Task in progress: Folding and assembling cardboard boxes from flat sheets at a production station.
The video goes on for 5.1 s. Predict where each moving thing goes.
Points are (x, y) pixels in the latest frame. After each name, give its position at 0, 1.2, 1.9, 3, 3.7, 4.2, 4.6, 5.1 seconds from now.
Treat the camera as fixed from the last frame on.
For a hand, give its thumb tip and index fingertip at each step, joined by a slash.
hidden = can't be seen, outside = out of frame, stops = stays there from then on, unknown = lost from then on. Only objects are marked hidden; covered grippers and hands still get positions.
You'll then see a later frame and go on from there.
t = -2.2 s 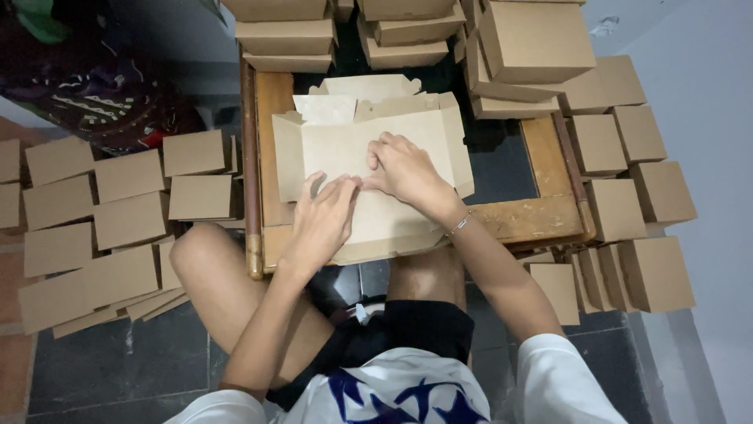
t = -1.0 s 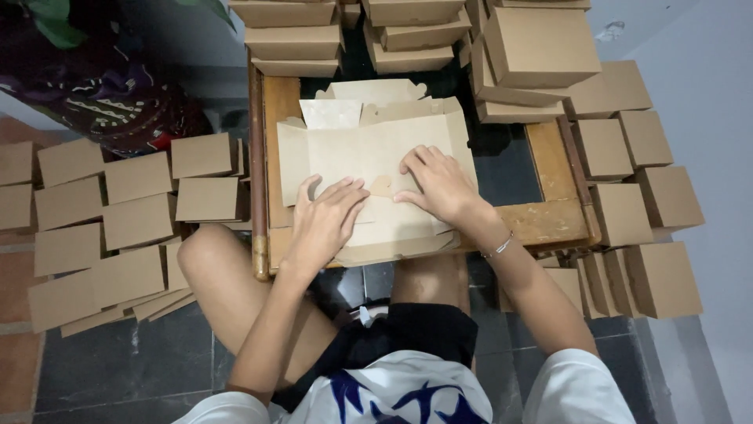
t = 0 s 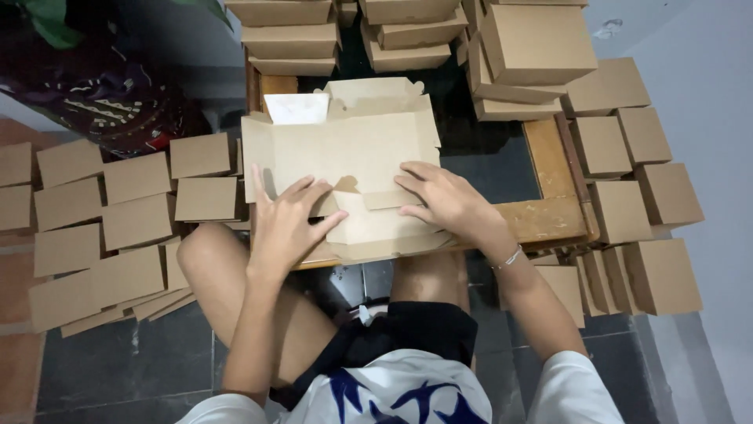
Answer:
left hand: (343, 214)/(330, 191) (359, 191)/(357, 192) (358, 196)/(363, 188) (360, 198)/(358, 180) (359, 198)/(354, 178) (344, 192)/(355, 179) (339, 194)/(355, 179) (338, 189)/(352, 183)
right hand: (402, 214)/(400, 182) (390, 184)/(398, 189) (398, 181)/(397, 166) (372, 191)/(379, 162) (354, 191)/(358, 149) (375, 192)/(384, 139) (396, 188)/(408, 139) (399, 187)/(410, 158)

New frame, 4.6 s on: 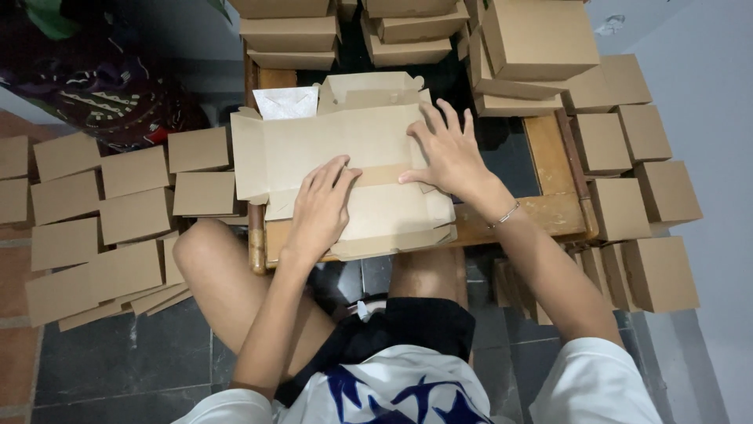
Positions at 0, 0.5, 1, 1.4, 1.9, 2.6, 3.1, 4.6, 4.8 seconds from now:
brown die-cut cardboard box blank: (334, 148) (329, 149) (305, 143) (304, 147) stops
left hand: (342, 189)/(359, 174) (342, 184)/(356, 178) (315, 188)/(329, 182) (344, 191)/(353, 185) (379, 199)/(383, 190) (379, 202)/(393, 185) (379, 204)/(391, 185) (387, 211)/(374, 168) (385, 213)/(375, 170)
right hand: (400, 184)/(413, 135) (403, 183)/(415, 154) (399, 202)/(398, 180) (402, 194)/(401, 178) (401, 183)/(401, 175) (404, 187)/(415, 174) (397, 191)/(413, 169) (398, 188)/(425, 138) (404, 188)/(428, 142)

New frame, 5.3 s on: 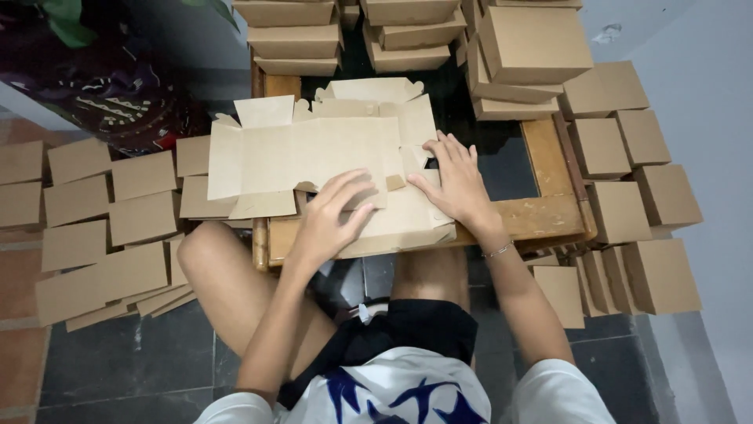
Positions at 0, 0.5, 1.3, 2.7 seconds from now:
brown die-cut cardboard box blank: (308, 155) (301, 153) (307, 127) (323, 80)
left hand: (370, 208)/(373, 187) (300, 221)/(292, 185) (290, 101)/(283, 127) (331, 72)/(332, 77)
right hand: (408, 179)/(424, 150) (407, 178)/(423, 149) (419, 170)/(432, 146) (370, 156)/(380, 94)

